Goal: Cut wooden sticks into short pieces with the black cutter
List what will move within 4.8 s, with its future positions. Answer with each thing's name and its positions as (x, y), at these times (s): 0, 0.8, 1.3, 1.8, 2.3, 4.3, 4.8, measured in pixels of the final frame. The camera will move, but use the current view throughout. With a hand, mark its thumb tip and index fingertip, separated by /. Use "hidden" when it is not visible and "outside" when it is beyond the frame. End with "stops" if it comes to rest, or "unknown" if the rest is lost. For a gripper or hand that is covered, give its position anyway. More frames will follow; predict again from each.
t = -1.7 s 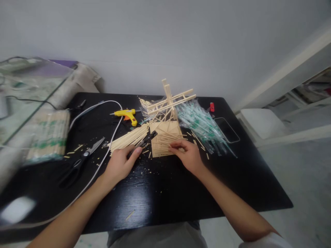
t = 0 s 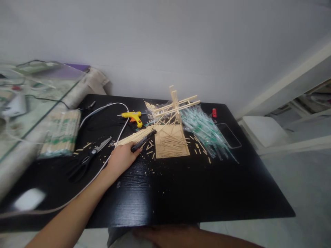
black cutter: (143, 141) (145, 141) (149, 148) (147, 145) (148, 148) hidden (140, 142)
long wooden stick: hidden hidden (154, 152) (161, 160) (154, 193) (148, 178) (147, 168)
left hand: (140, 148)/(136, 148) (137, 149)/(136, 149) (149, 158)/(147, 160) (146, 152)/(143, 156) (149, 154)/(144, 160) unknown
right hand: outside/(134, 234) outside (160, 155)/(158, 152) (177, 161)/(176, 161) (177, 194)/(169, 193) (161, 175)/(161, 179) (156, 165)/(156, 166)

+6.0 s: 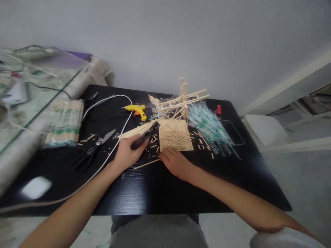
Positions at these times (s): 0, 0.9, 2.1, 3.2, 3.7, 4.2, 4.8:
black cutter: (145, 135) (147, 135) (147, 135) (148, 135) (148, 136) (142, 134) (139, 131)
long wooden stick: (151, 163) (154, 157) (156, 158) (157, 158) (160, 153) (158, 156) (152, 164)
left hand: (147, 140)/(140, 149) (147, 140)/(138, 149) (147, 140)/(138, 149) (146, 141)/(140, 149) (147, 142)/(140, 150) (144, 138)/(139, 146) (142, 136)/(137, 144)
right hand: (161, 158)/(160, 158) (165, 156)/(162, 155) (165, 158)/(164, 161) (165, 160)/(164, 163) (168, 155)/(167, 157) (171, 158)/(167, 159) (162, 165)/(163, 168)

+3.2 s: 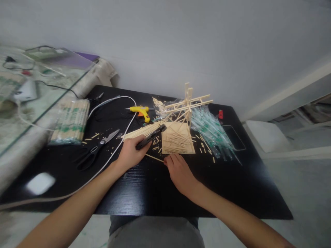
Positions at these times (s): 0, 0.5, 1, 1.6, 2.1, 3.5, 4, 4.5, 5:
black cutter: (151, 136) (151, 137) (146, 135) (143, 132) (142, 131) (141, 132) (140, 130) (147, 137) (150, 137)
long wooden stick: (159, 160) (162, 155) (160, 158) (153, 165) (140, 167) (156, 153) (158, 149) (160, 147) hidden
left hand: (149, 142)/(143, 149) (150, 142)/(143, 150) (147, 139)/(142, 146) (146, 137)/(141, 145) (145, 136)/(140, 143) (145, 137)/(143, 143) (145, 135)/(143, 137) (152, 141)/(149, 146) (150, 142)/(151, 136)
right hand: (167, 162)/(165, 165) (170, 157)/(169, 159) (172, 160)/(168, 161) (163, 166)/(164, 170) (144, 172)/(140, 169) (166, 160)/(161, 158) (169, 156)/(160, 152) (157, 149)/(155, 146) (163, 136)/(159, 136)

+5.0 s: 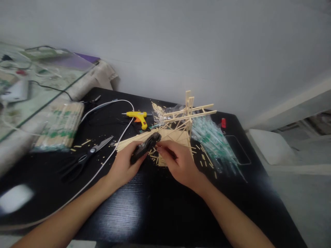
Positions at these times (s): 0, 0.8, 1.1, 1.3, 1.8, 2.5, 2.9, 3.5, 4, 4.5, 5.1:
left hand: (145, 153)/(147, 145) (145, 156)/(146, 152) (145, 156)/(146, 152) (145, 156)/(146, 152) (146, 156)/(145, 156) (144, 156)/(140, 161) (144, 158)/(145, 155) (143, 162)/(145, 155) (143, 157)/(141, 159) (143, 155)/(141, 157) (142, 160)/(142, 154)
right hand: (159, 149)/(154, 148) (163, 147)/(160, 157) (160, 149)/(158, 154) (160, 150)/(158, 156) (160, 149)/(157, 157) (160, 148)/(158, 157) (159, 151)/(161, 164) (157, 154)/(159, 166) (157, 150)/(157, 161) (155, 151)/(159, 153) (156, 156)/(160, 161)

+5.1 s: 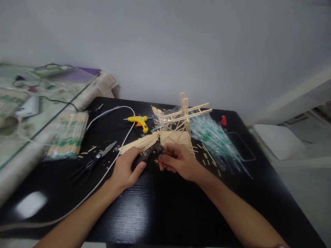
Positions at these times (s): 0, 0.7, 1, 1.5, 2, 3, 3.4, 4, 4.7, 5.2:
black cutter: (149, 155) (148, 154) (149, 152) (149, 152) (147, 158) (147, 149) (147, 147) (150, 150) stops
left hand: (145, 161)/(145, 156) (144, 160)/(143, 160) (144, 157)/(144, 156) (146, 158)/(145, 157) (142, 166)/(147, 160) (142, 145)/(146, 166) (142, 153)/(146, 159) (145, 157)/(145, 150) (147, 157)/(145, 148) (148, 158)/(144, 152)
right hand: (157, 156)/(161, 161) (157, 156)/(159, 161) (156, 152)/(158, 156) (160, 154)/(156, 157) (158, 159)/(156, 168) (159, 150)/(154, 158) (160, 148)/(155, 153) (159, 148)/(163, 158) (159, 150)/(163, 161) (160, 149)/(165, 160)

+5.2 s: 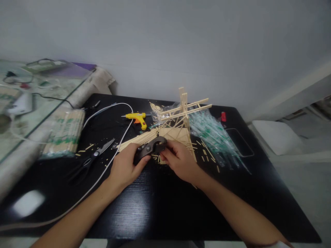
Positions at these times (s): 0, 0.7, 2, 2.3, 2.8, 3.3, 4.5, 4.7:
black cutter: (151, 148) (149, 145) (134, 136) (135, 137) (133, 137) stops
long wooden stick: (179, 168) (180, 166) (159, 157) (160, 160) (157, 162) (156, 161) (153, 163) (153, 164)
left hand: (146, 155)/(143, 149) (145, 152)/(142, 146) (148, 150)/(147, 152) (147, 148)/(146, 151) (144, 147)/(143, 151) stops
right hand: (158, 146)/(163, 157) (159, 147)/(158, 153) (179, 167)/(184, 170) (177, 173)/(181, 171) (189, 158)/(187, 157) (188, 158)/(184, 157) (180, 164)/(173, 163) (167, 177)/(163, 177)

